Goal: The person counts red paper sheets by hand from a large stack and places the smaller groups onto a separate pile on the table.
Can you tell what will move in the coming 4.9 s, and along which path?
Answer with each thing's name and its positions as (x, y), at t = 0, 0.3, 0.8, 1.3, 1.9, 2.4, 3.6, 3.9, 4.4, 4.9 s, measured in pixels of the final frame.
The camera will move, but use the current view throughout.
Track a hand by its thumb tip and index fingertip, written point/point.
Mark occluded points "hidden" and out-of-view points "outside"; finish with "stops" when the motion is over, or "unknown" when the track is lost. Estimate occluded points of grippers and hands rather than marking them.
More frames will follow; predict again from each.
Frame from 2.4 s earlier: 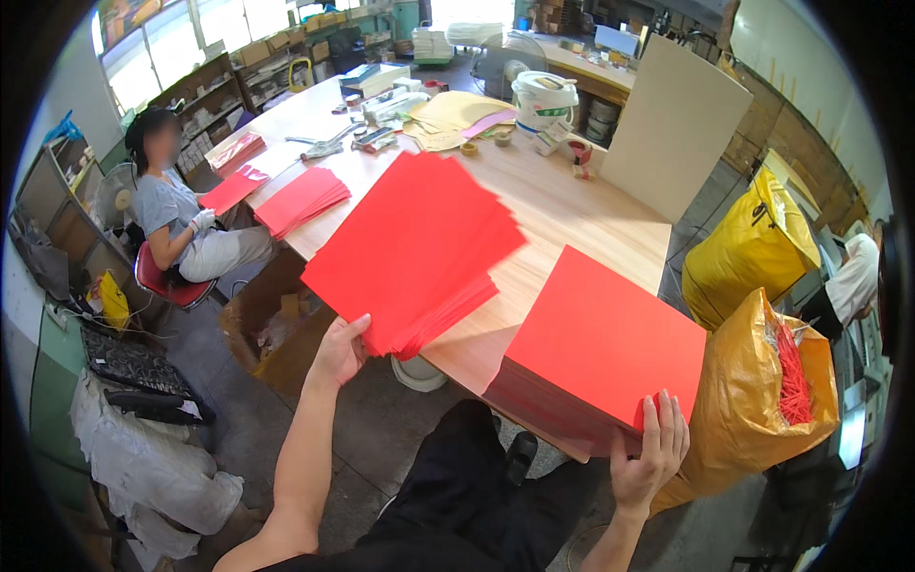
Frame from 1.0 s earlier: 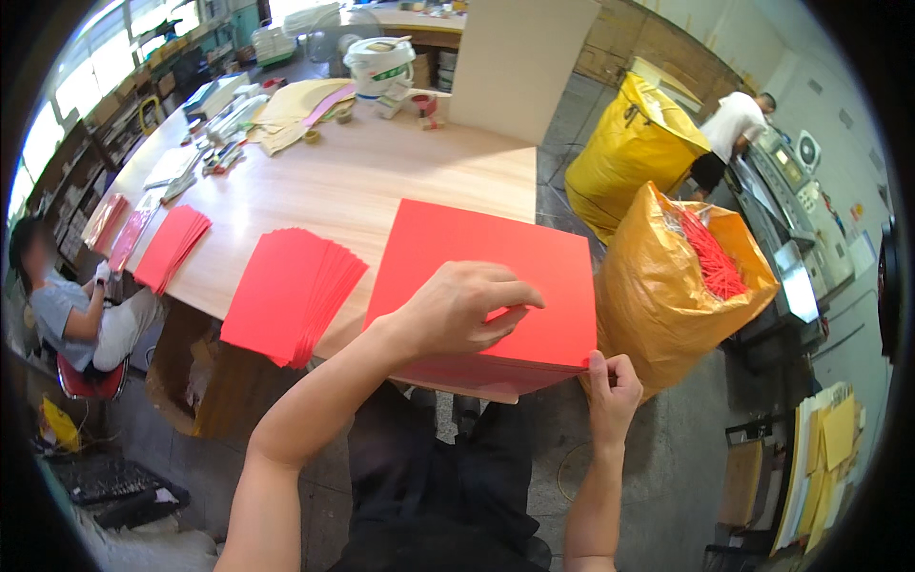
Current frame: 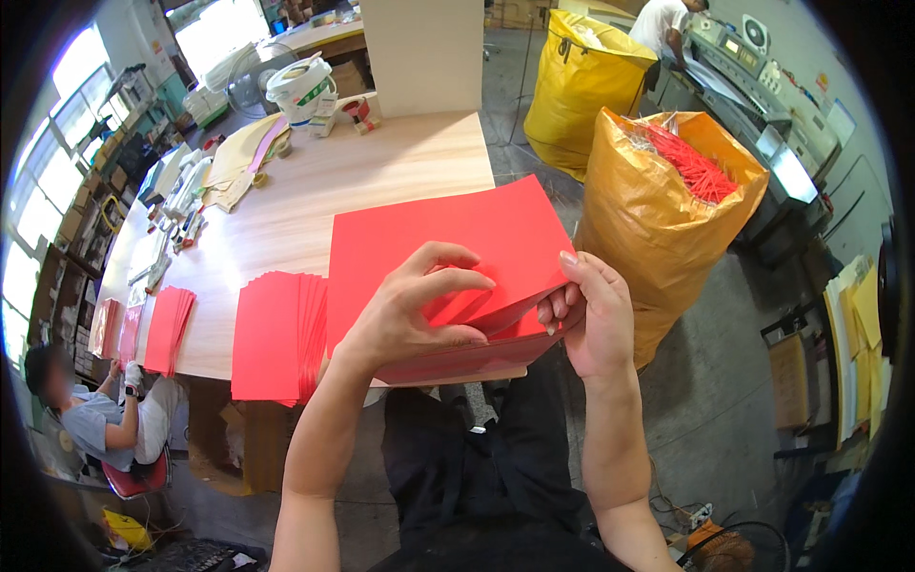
left hand: (483, 347)/(488, 282) (477, 317)/(483, 263) (479, 337)/(488, 283) (484, 341)/(511, 287) (485, 322)/(496, 276) (478, 302)/(502, 267) (472, 307)/(500, 277) (489, 335)/(497, 287) (484, 335)/(507, 284) (488, 319)/(504, 260)
right hand: (570, 250)/(576, 293) (553, 251)/(562, 295) (566, 249)/(567, 290) (490, 365)/(491, 321) (515, 342)/(519, 316) (541, 282)/(568, 302) (550, 255)/(555, 295) (561, 253)/(555, 291) (514, 341)/(518, 315) (509, 347)/(507, 313)

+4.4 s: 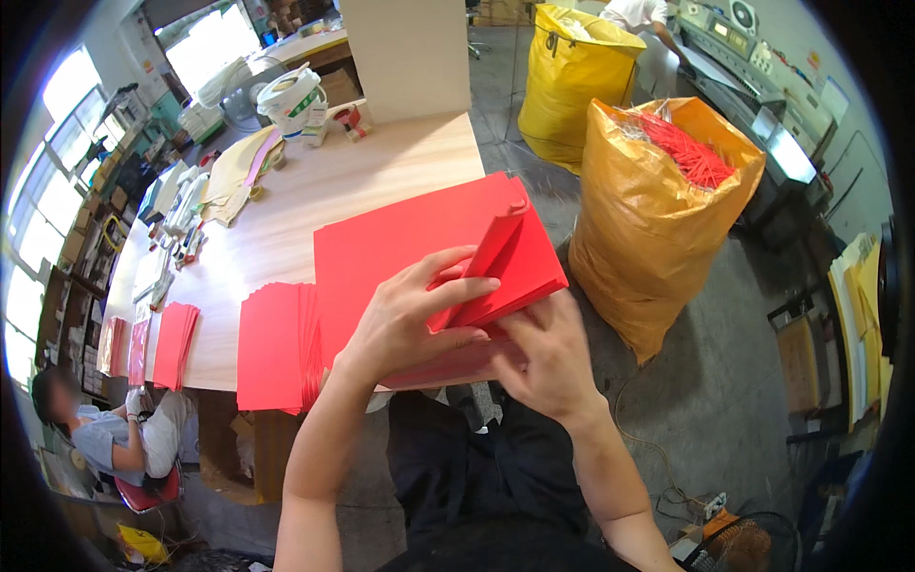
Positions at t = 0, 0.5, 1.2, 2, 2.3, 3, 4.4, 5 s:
left hand: (475, 337)/(493, 284) (479, 320)/(490, 260) (464, 301)/(491, 283) (488, 349)/(486, 288) (471, 304)/(492, 278) (485, 335)/(487, 290) (484, 316)/(501, 285) (487, 326)/(501, 282)
right hand: (505, 341)/(507, 314) (501, 347)/(497, 313) (542, 258)/(551, 294) (563, 244)/(553, 297) (539, 259)/(549, 296) (555, 291)/(561, 302) (537, 265)/(546, 299) (546, 262)/(550, 300)

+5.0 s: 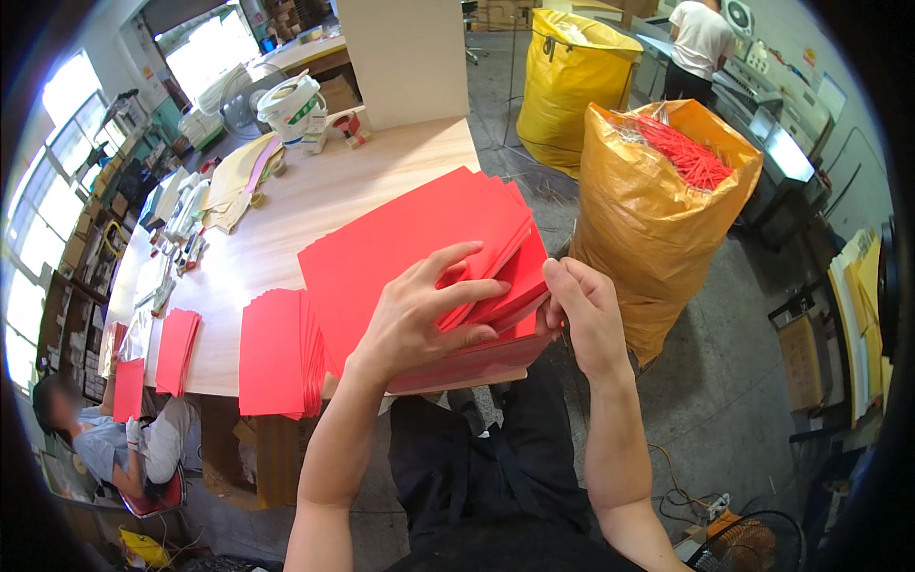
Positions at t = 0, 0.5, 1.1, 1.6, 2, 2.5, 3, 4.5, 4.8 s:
fanned batch of red paper sheets: (415, 263) (416, 263) (421, 264) (433, 256) (444, 286) (438, 295) (232, 336) (275, 357) (275, 357)
left hand: (487, 329)/(499, 286) (491, 332)/(498, 292) (482, 338)/(497, 291) (378, 333)/(407, 281) (360, 389)/(347, 382) (373, 372)/(385, 349) (245, 408)/(245, 388) outside outside
right hand: (543, 265)/(548, 303) (544, 262)/(546, 299) (500, 351)/(497, 324) (482, 356)/(478, 313) (481, 351)/(488, 324) (491, 348)/(498, 320) (608, 367)/(613, 358) (579, 488)/(581, 494) (570, 451)/(571, 456)

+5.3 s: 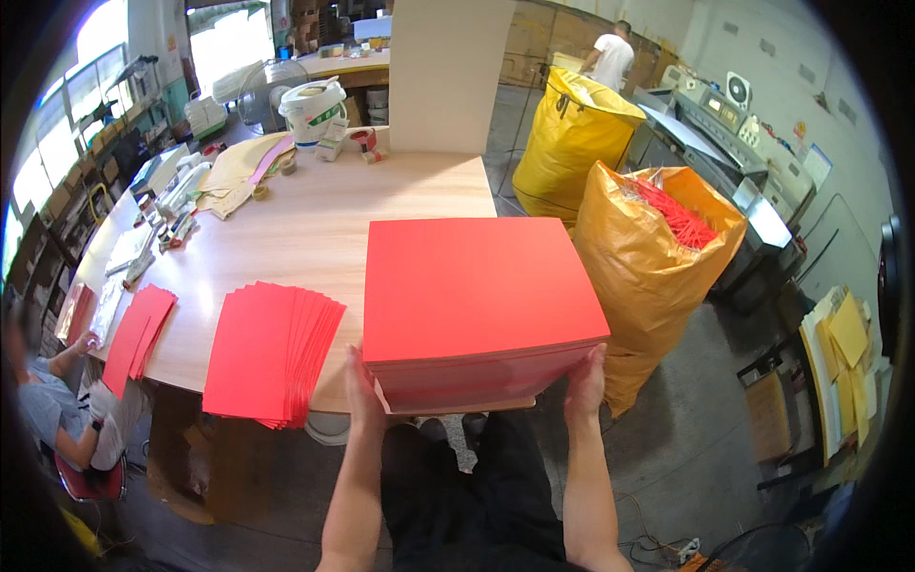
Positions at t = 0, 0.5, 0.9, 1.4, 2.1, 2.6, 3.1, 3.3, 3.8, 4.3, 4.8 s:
left hand: (346, 349)/(367, 333) (357, 369)/(368, 353) (392, 357)/(342, 303) (403, 362)/(342, 313) (389, 365)/(334, 315) (491, 314)/(507, 302) (502, 314)/(514, 294) (519, 345)/(528, 294) (511, 338)/(524, 281) (518, 350)/(525, 300) (510, 353)/(533, 296)
right hand: (598, 349)/(577, 333) (576, 351)/(556, 335) (566, 341)/(579, 296) (563, 341)/(577, 300) (595, 329)/(585, 299) (588, 320)/(607, 346) (598, 273)/(605, 311) (601, 269)/(607, 309) (617, 260)/(615, 304) (603, 260)/(604, 301) (535, 361)/(539, 332)

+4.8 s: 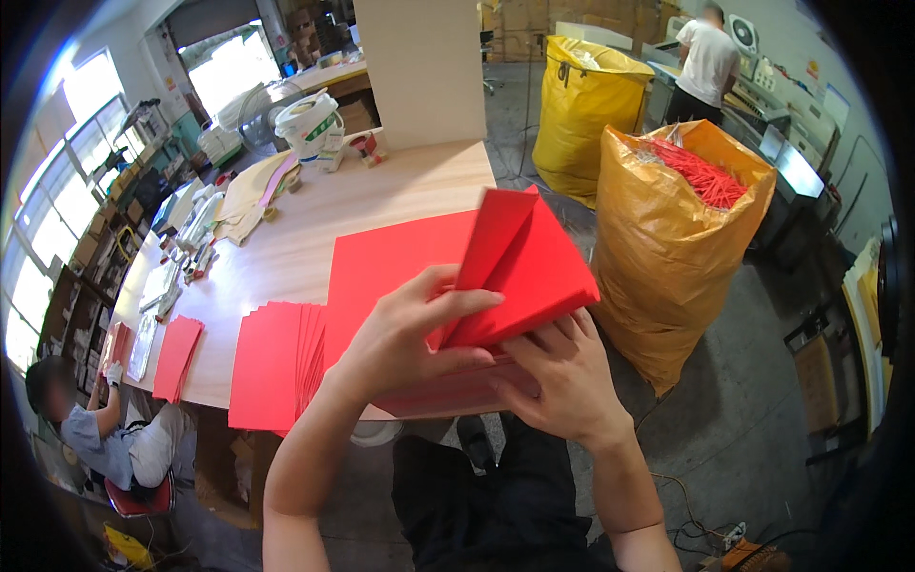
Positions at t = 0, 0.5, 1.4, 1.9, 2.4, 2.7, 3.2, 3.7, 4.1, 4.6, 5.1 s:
fanned batch of red paper sheets: (455, 285) (448, 276) (425, 275) (425, 276) (437, 274) (439, 275) (434, 270) (429, 271) (435, 275) (426, 273) (421, 268)
left hand: (483, 361)/(497, 298) (494, 342)/(503, 293) (479, 312)/(513, 288) (488, 322)/(512, 300) (496, 359)/(504, 299) (496, 356)/(505, 297) (485, 330)/(504, 292) (487, 352)/(493, 299) (515, 349)/(551, 302) (515, 332)/(518, 283) (505, 319)/(548, 271)
right hand: (512, 367)/(512, 336) (510, 377)/(510, 333) (574, 262)/(588, 302) (571, 260)/(588, 303) (567, 256)/(575, 298) (566, 254)/(574, 299) (567, 254)/(572, 296) (567, 300)/(584, 313) (527, 371)/(520, 327) (605, 307)/(619, 322) (590, 310)/(628, 330)

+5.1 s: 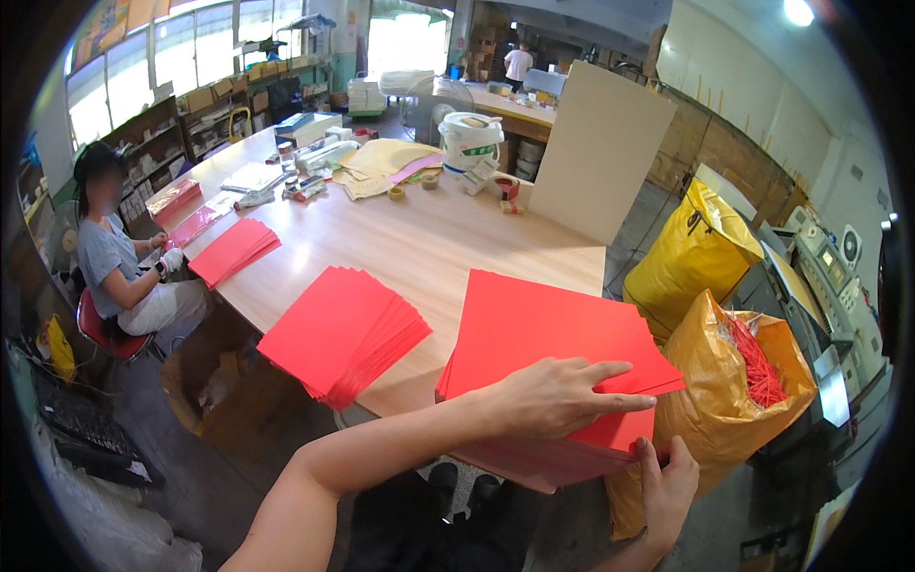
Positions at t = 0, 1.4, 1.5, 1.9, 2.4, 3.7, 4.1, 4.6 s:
left hand: (593, 413)/(647, 395) (590, 437)/(618, 401) (589, 430)/(619, 399) (586, 418)/(611, 399) (581, 436)/(609, 399) (594, 429)/(609, 393) (594, 433)/(608, 397) (601, 419)/(640, 365)
right hand: (643, 436)/(660, 464) (670, 392)/(660, 428) (670, 392)/(658, 428) (667, 390)/(656, 425) (668, 419)/(659, 443) (584, 456)/(597, 432) (648, 445)/(649, 450) (661, 417)/(667, 444)

